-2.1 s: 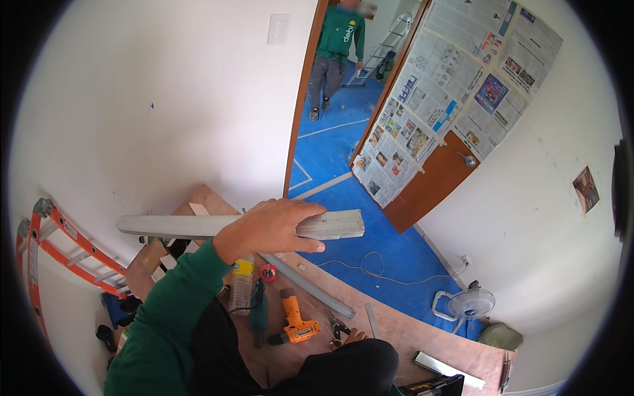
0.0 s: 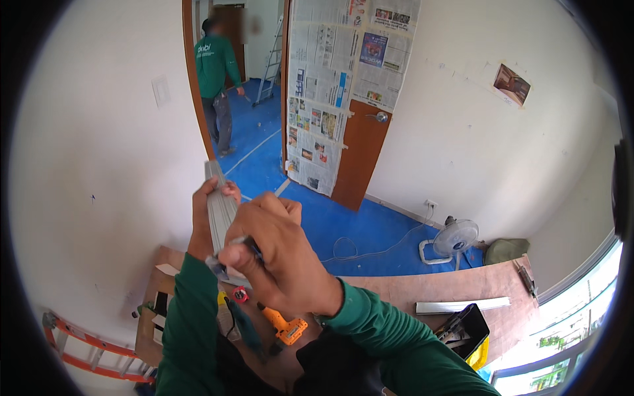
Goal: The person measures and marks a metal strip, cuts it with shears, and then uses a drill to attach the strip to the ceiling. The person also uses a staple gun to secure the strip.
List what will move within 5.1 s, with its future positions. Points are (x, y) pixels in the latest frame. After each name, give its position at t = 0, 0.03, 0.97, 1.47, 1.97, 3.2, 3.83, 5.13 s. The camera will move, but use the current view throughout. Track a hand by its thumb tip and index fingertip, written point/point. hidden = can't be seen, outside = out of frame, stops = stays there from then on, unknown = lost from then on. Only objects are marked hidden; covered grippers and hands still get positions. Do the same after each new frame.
long grey metal strip: (222, 218) (222, 215) (214, 128) (194, 181) (218, 177) (226, 161) (208, 195) (217, 177)
left hand: (214, 177)/(225, 184) (211, 174)/(222, 181) (221, 115)/(228, 100) unknown
right hand: (220, 260)/(226, 245) (221, 258)/(227, 244) (259, 203)/(260, 215) (265, 211)/(261, 216) (284, 210)/(284, 216) (281, 222)/(283, 221) (288, 208)/(283, 212) (296, 215)/(290, 217)

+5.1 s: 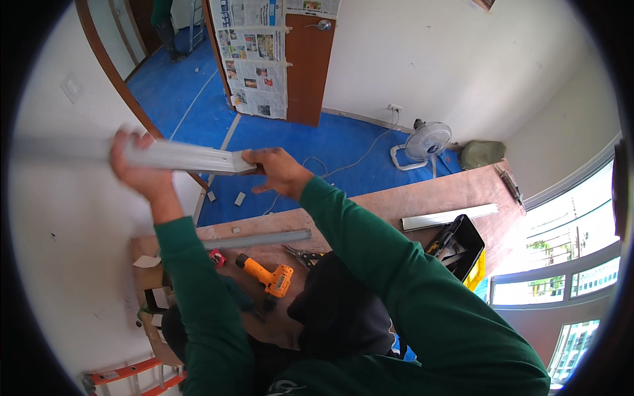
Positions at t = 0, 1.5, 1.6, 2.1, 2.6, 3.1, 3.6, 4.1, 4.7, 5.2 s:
long grey metal strip: (139, 153) (182, 95) (126, 163) (199, 101) (139, 206) (125, 181) (74, 196) (129, 322) (176, 263) (172, 248)
small metal offcut: hidden hidden hidden hidden hidden hidden (277, 133) (270, 189) stops
left hand: (124, 134)/(136, 129) (200, 93)/(198, 89) (114, 145)/(128, 143) (198, 105)/(197, 100) (96, 215)/(112, 204) (71, 186)/(87, 175) (32, 221)/(43, 189) (89, 324)/(91, 311) (211, 305)/(177, 268) (208, 214)/(193, 190)
right hand: (241, 159)/(236, 163) (233, 179)/(232, 176) (240, 156)/(235, 163) (228, 181)/(234, 180) (219, 159)/(225, 168) (228, 147)/(215, 154) (267, 139)/(258, 147) (241, 210)/(247, 206) (219, 245)/(202, 230) (323, 266)/(326, 235)

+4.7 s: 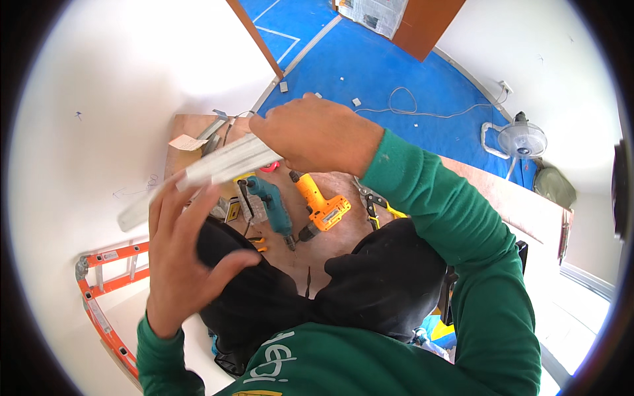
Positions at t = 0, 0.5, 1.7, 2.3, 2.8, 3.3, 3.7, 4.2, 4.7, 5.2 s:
long grey metal strip: (213, 170) (215, 145) (201, 159) (203, 157) (211, 143) (173, 132) (190, 106) (202, 119) (205, 160) (198, 156)
yellow and black tin snips: (374, 202) (374, 202) (345, 108) (338, 106) (340, 102) (354, 136) (369, 158) (370, 156) (337, 115) (316, 111)
left hand: (243, 242)/(210, 181) (282, 114)/(270, 75) (286, 70)/(268, 71) (285, 68)/(268, 78) (296, 81)/(271, 80) (237, 97)/(231, 71) (259, 122)/(274, 99) (268, 132)/(284, 110) (276, 86)/(265, 80) (261, 73)/(260, 75)
right hand: (281, 157)/(264, 131) (379, 213)/(399, 182) (347, 146)/(352, 97) (347, 141)/(349, 97) (346, 134)/(345, 114) (369, 180)/(366, 134) (397, 198)/(384, 142) (393, 202)/(383, 151) (351, 168)/(353, 118) (327, 162)/(331, 113)

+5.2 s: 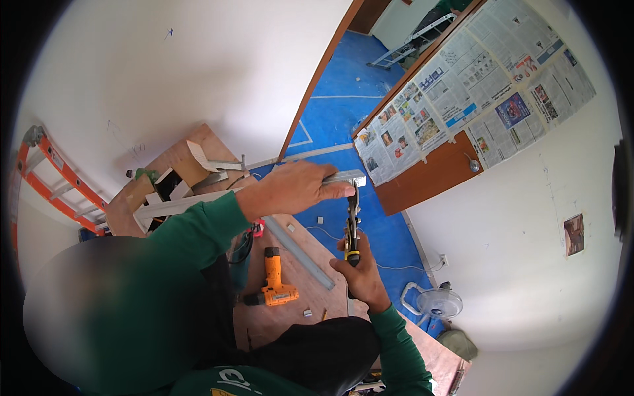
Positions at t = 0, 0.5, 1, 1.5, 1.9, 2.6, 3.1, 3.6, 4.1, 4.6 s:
long grey metal strip: (253, 195) (252, 198) (241, 178) (265, 183) (272, 172) (293, 162) (297, 161) (321, 180) (261, 170) (269, 192)
yellow and black tin snips: (353, 230) (353, 230) (343, 240) (363, 267) (376, 280) (363, 291) (358, 290) (357, 301) (350, 279) (353, 272)
left hand: (353, 194)/(329, 181) (355, 192)/(328, 186) (324, 210)/(316, 186) (308, 219)/(330, 212) (302, 211)/(331, 207) (321, 223)/(341, 231) (324, 224)/(341, 233) (327, 240)/(340, 247) (298, 224)/(307, 228) (292, 220)/(302, 221)
right hand: (332, 260)/(347, 232) (336, 256)/(349, 239) (328, 271)/(333, 257) (366, 301)/(376, 267) (377, 319)/(375, 291) (367, 323)/(366, 302) (364, 321)/(366, 303) (371, 328)/(368, 320) (365, 302)/(366, 287) (369, 293)/(371, 278)

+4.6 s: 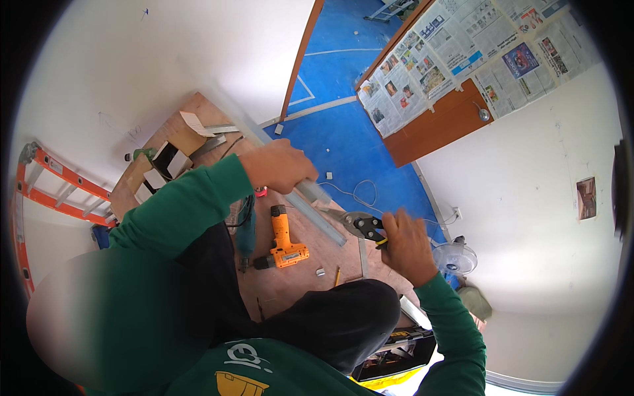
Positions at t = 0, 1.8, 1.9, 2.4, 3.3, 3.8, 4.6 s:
long grey metal strip: (266, 147) (330, 107) (330, 103) (344, 112) (345, 121) (353, 118) (244, 15)
yellow and black tin snips: (363, 226) (318, 219) (315, 215) (311, 217) (310, 224) (317, 218) (332, 179)
left hand: (293, 173)/(304, 174) (343, 118)/(337, 115) (344, 118)/(339, 114) (354, 130)/(347, 120) (353, 142)/(346, 133) (355, 145)/(347, 102) (293, 20)/(254, 20)
right hand: (381, 248)/(382, 231) (327, 249)/(322, 210) (323, 250)/(320, 210) (320, 249)/(316, 209) (320, 253)/(317, 227) (327, 243)/(327, 219) (314, 220)/(324, 185)

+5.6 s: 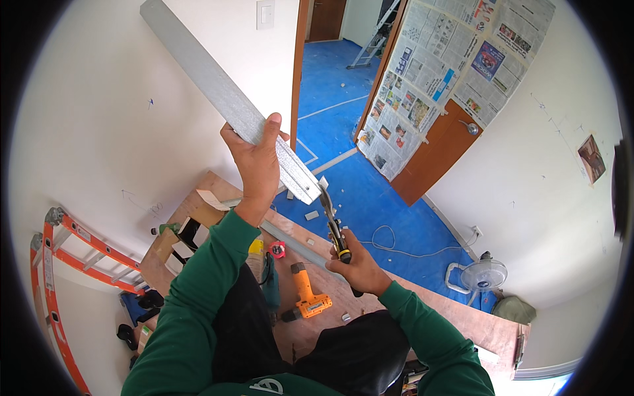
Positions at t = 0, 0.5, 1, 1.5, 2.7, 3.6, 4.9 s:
long grey metal strip: (243, 114) (244, 113) (247, 114) (243, 120) (285, 172) (309, 183) (280, 199)
yellow and black tin snips: (336, 230) (334, 228) (334, 228) (336, 227) (358, 311) stops
left hand: (278, 114)/(250, 116) (281, 115)/(253, 116) (282, 115)/(255, 115) (277, 117)/(251, 119) (300, 179)/(293, 156) (292, 199)/(290, 188) (277, 212)/(277, 186)
right hand: (327, 264)/(335, 237) (327, 263)/(334, 236) (327, 262)/(334, 237) (333, 256)/(339, 240) (382, 273)/(389, 267) (377, 346)/(387, 343) (338, 318)/(350, 313)

